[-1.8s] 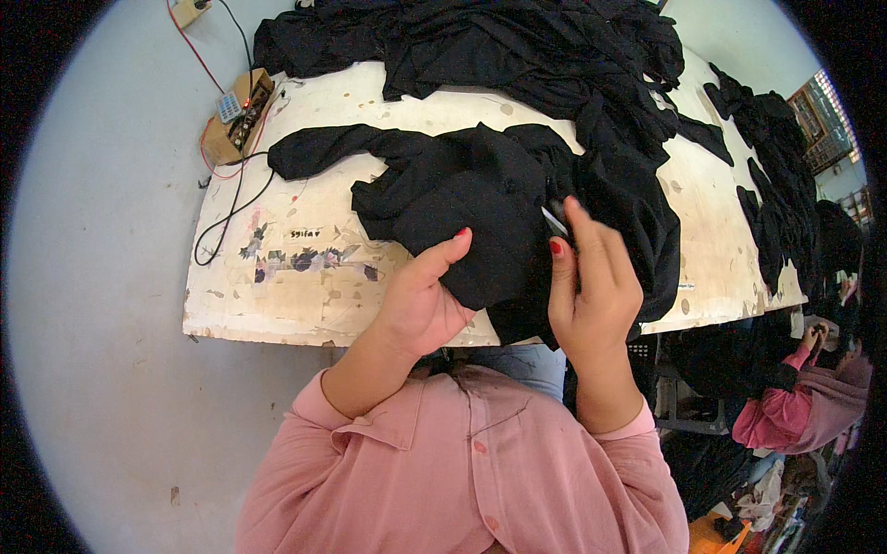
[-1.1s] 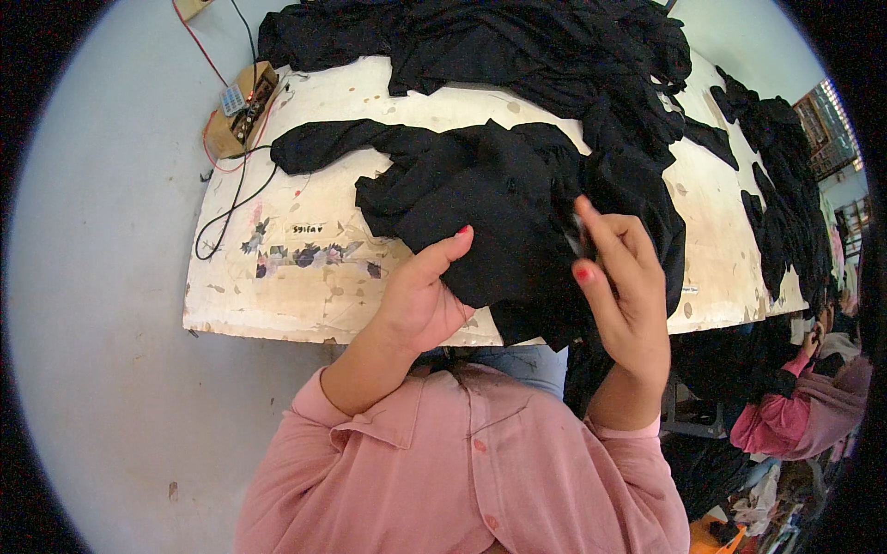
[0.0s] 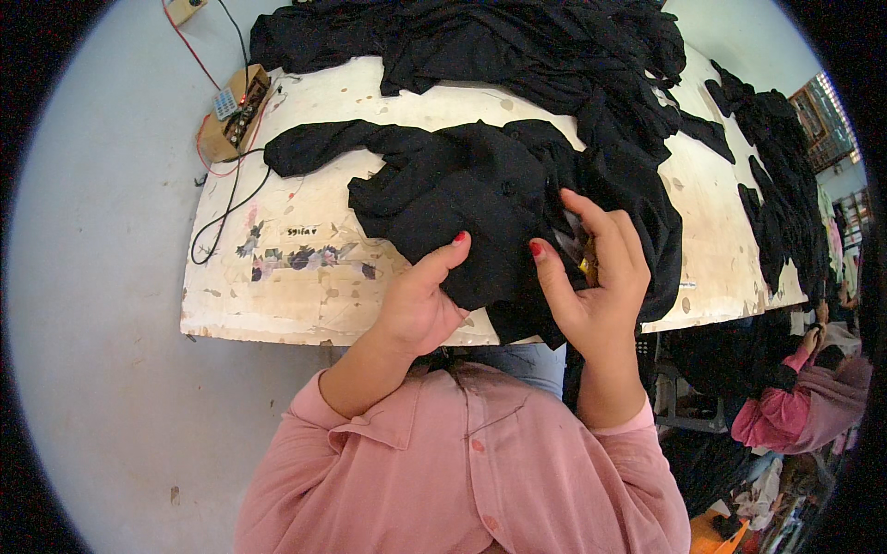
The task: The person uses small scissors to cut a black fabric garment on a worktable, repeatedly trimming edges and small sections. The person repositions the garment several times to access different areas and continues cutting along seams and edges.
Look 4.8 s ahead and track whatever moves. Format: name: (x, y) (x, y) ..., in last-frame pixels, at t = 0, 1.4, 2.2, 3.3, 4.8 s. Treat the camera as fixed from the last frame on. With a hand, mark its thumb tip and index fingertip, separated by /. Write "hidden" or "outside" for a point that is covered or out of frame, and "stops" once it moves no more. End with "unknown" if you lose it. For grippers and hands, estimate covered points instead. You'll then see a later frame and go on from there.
black collared shirt: hidden (497, 199) (495, 199) (517, 202) (535, 213)
small thread scissors: (581, 245) (521, 244) (462, 257) (512, 271) (514, 200)
right hand: (552, 242)/(563, 206) (485, 241)/(499, 216) (488, 271)/(457, 235) (488, 274)/(518, 246) (448, 200)/(458, 172)

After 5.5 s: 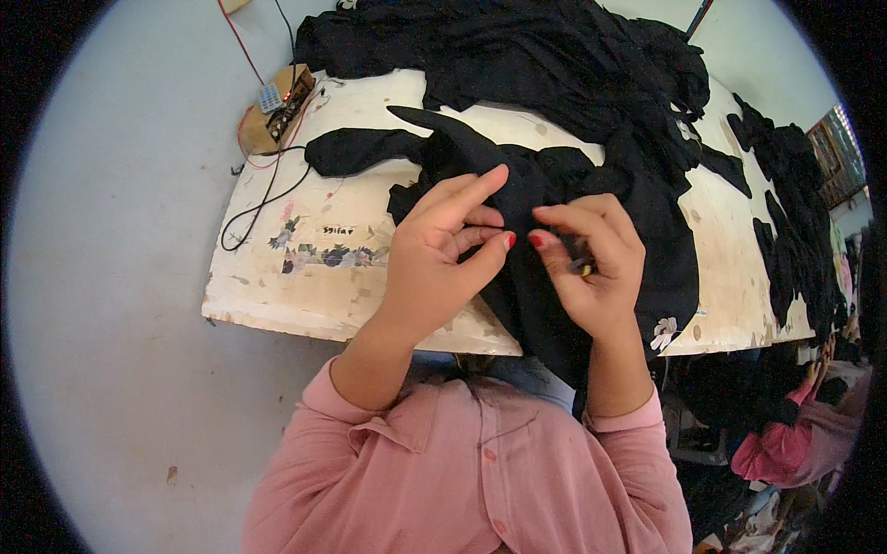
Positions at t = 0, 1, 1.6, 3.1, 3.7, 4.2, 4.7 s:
black collared shirt: (538, 215) (542, 205) (528, 217) (538, 217) (544, 223) (549, 190) (533, 242)
small thread scissors: (581, 263) (522, 274) (549, 228) (576, 256) (640, 238) (529, 253) (571, 204)
right hand: (542, 244)/(544, 207) (539, 245)/(526, 223) (540, 250)/(547, 185) (532, 241)/(546, 199) (583, 229)/(583, 215) (524, 231)/(526, 217) (522, 203)/(532, 181)

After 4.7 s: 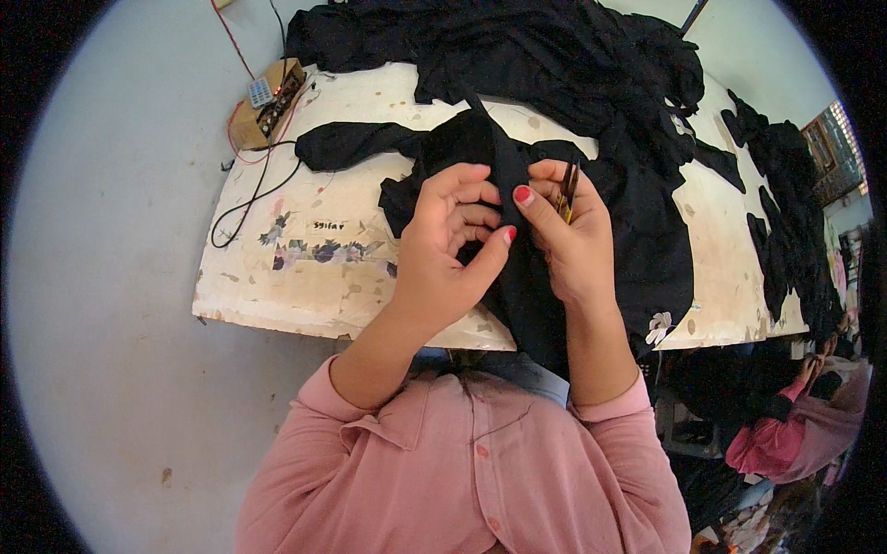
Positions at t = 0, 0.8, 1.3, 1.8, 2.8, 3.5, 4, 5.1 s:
black collared shirt: (527, 235) (551, 188) (550, 187) (546, 215) (543, 210) (535, 212) (532, 223) (522, 266)
small thread scissors: (565, 197) (529, 227) (528, 226) (535, 274) (503, 283) (506, 285) (531, 325) (512, 219)
left hand: (504, 231)/(487, 169) (506, 253)/(511, 191) (503, 255)/(510, 191) (482, 220)/(491, 174) (475, 227)/(497, 201) (472, 222)/(484, 197) (445, 183)/(435, 170) (483, 224)/(469, 174)
right hand: (516, 196)/(526, 174) (535, 244)/(532, 200) (535, 239)/(530, 202) (494, 282)/(515, 247) (498, 262)/(496, 226) (504, 272)/(503, 246) (490, 316)/(500, 290) (520, 234)/(519, 191)

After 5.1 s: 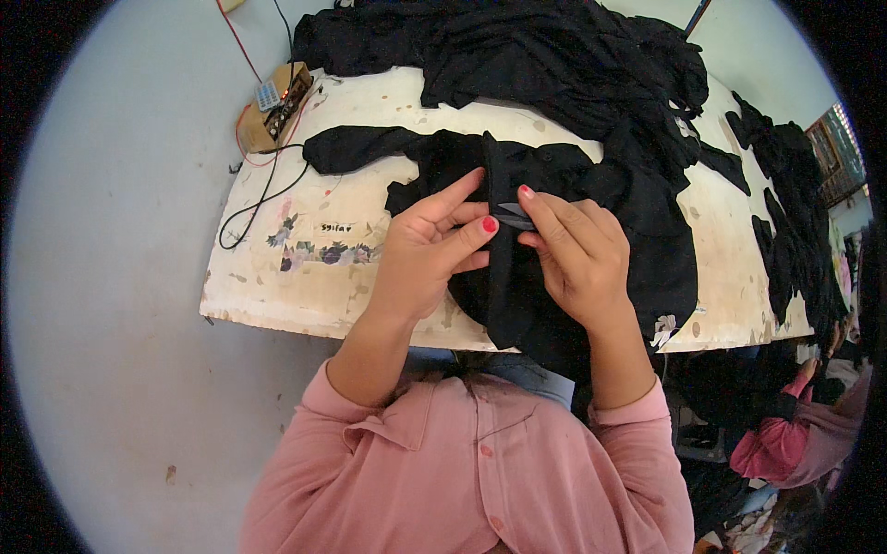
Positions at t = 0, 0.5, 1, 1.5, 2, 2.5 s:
black collared shirt: (527, 263) (526, 241) (533, 213) (552, 229) (551, 199) (557, 188)
small thread scissors: (517, 216) (529, 203) (635, 258) (728, 207) hidden hidden
left hand: (488, 221)/(475, 172) (485, 216)/(466, 161) (331, 115)/(317, 68) (345, 121)/(352, 110) (371, 76)/(379, 41) (379, 88)/(400, 23)
right hand: (525, 232)/(523, 189) (518, 230)/(528, 181) (615, 261)/(625, 230) (711, 205)/(695, 191) (732, 180)/(720, 172) (730, 165)/(719, 156)

